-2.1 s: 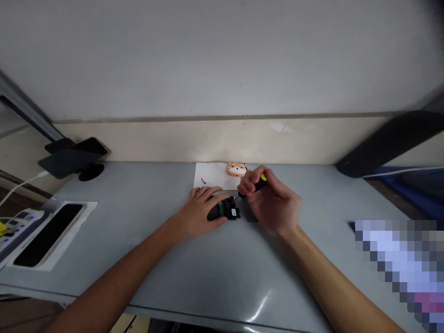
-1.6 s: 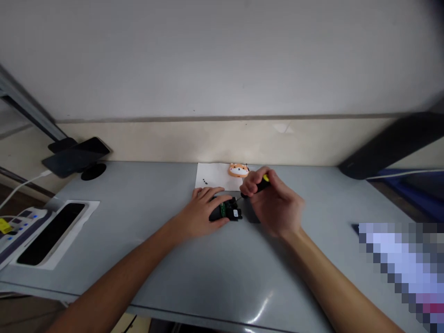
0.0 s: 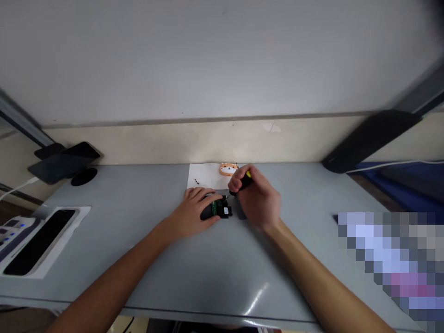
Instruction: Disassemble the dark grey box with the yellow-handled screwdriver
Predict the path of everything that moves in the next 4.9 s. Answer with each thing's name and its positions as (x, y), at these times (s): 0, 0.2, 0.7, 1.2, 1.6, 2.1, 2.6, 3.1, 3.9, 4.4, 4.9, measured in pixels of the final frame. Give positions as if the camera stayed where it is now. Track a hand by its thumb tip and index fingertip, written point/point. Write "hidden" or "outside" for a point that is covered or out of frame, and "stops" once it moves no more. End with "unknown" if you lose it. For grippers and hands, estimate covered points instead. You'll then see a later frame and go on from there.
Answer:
left hand: (218, 217)/(223, 199) (219, 216)/(224, 201) (219, 217)/(224, 200) (219, 216)/(224, 199) (218, 217)/(224, 199) (218, 217)/(225, 199) (218, 216)/(224, 200) (217, 216)/(224, 200) (216, 216)/(224, 200) (215, 209)/(218, 203) (200, 184)/(198, 187)
right hand: (252, 167)/(244, 181) (250, 170)/(241, 183) (249, 171)/(241, 184) (249, 172)/(240, 186) (250, 173)/(243, 185) (249, 172)/(241, 187) (246, 174)/(237, 188) (247, 173)/(236, 188) (247, 173)/(237, 188) (254, 170)/(248, 185) (256, 170)/(253, 184)

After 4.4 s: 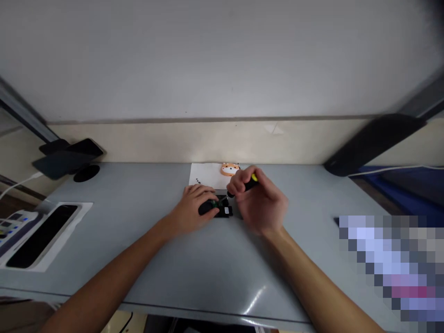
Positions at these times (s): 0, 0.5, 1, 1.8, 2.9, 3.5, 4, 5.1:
yellow and black screwdriver: (249, 184) (249, 183) (242, 187) (286, 176) (266, 178) (251, 196) (251, 194) (249, 192)
green circuit board: (221, 206) (221, 206) (221, 206) (221, 206) (221, 206) (215, 203) (229, 244) (228, 235)
small black piece: hidden hidden hidden (211, 178) (219, 182) stops
left hand: (216, 208)/(219, 202) (202, 183)/(200, 186) (209, 208)/(209, 208) (223, 180)/(220, 182) (224, 193)/(226, 179) (214, 214)/(219, 191) (232, 258)/(241, 230) (194, 196)/(201, 200)
right hand: (257, 169)/(250, 183) (258, 170)/(255, 183) (248, 174)/(244, 186) (296, 162)/(277, 175) (257, 171)/(256, 181) (241, 204)/(239, 190) (241, 200)/(237, 186) (236, 196)/(237, 189)

